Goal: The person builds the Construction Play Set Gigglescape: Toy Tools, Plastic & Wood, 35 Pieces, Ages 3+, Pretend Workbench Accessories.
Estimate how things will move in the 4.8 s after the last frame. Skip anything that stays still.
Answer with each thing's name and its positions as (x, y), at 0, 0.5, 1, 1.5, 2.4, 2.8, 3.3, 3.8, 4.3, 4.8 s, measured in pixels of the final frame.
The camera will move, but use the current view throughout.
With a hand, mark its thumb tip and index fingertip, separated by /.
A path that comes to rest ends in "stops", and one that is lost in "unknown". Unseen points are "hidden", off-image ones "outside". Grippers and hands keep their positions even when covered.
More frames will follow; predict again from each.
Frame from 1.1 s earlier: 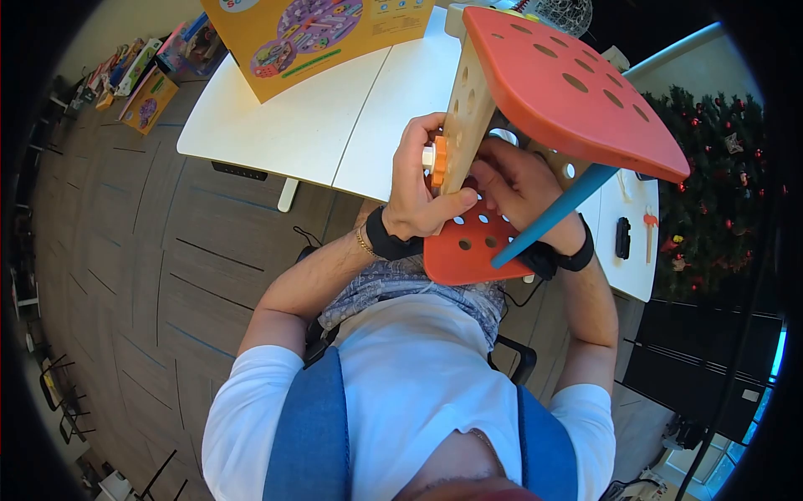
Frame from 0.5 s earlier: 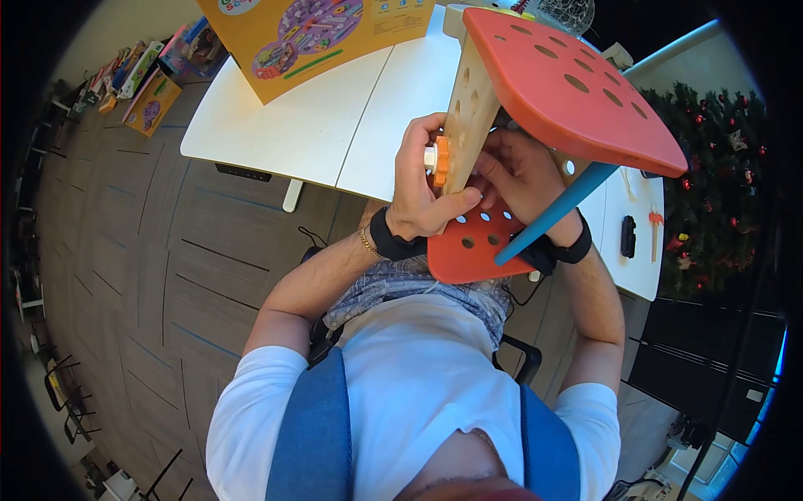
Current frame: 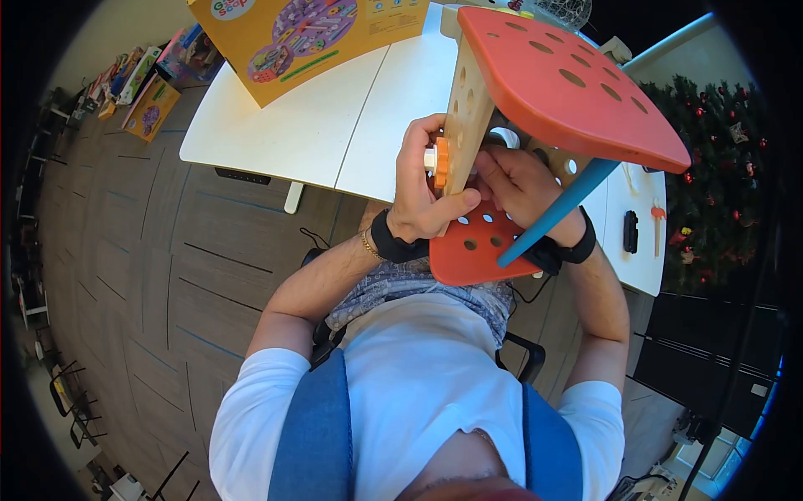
toy workbench with red ends: (514, 133) (518, 137) (523, 152) (529, 184) (501, 175) (483, 125) (475, 91) (446, 77) (481, 79) (481, 79)
black handheld device: (630, 232) (630, 232) (630, 232) (630, 232) (630, 232) (630, 232) (630, 232) (633, 230) (622, 227) (533, 226)
left hand: (474, 193)/(454, 122) (477, 197)/(452, 120) (478, 200)/(453, 123) (491, 231)/(474, 133) (465, 188)/(466, 122) (408, 116)/(401, 76) (449, 147)/(372, 86) (382, 101)/(364, 50) (421, 133)/(402, 100) (497, 243)/(504, 209)
right hand: (474, 155)/(472, 165) (469, 167)/(470, 198) (481, 176)/(465, 172) (517, 166)/(488, 163) (609, 212)/(569, 178) (528, 182)/(523, 157) (451, 199)/(447, 185) (611, 219)/(632, 218) (616, 236)/(626, 232) (541, 249)/(568, 222)

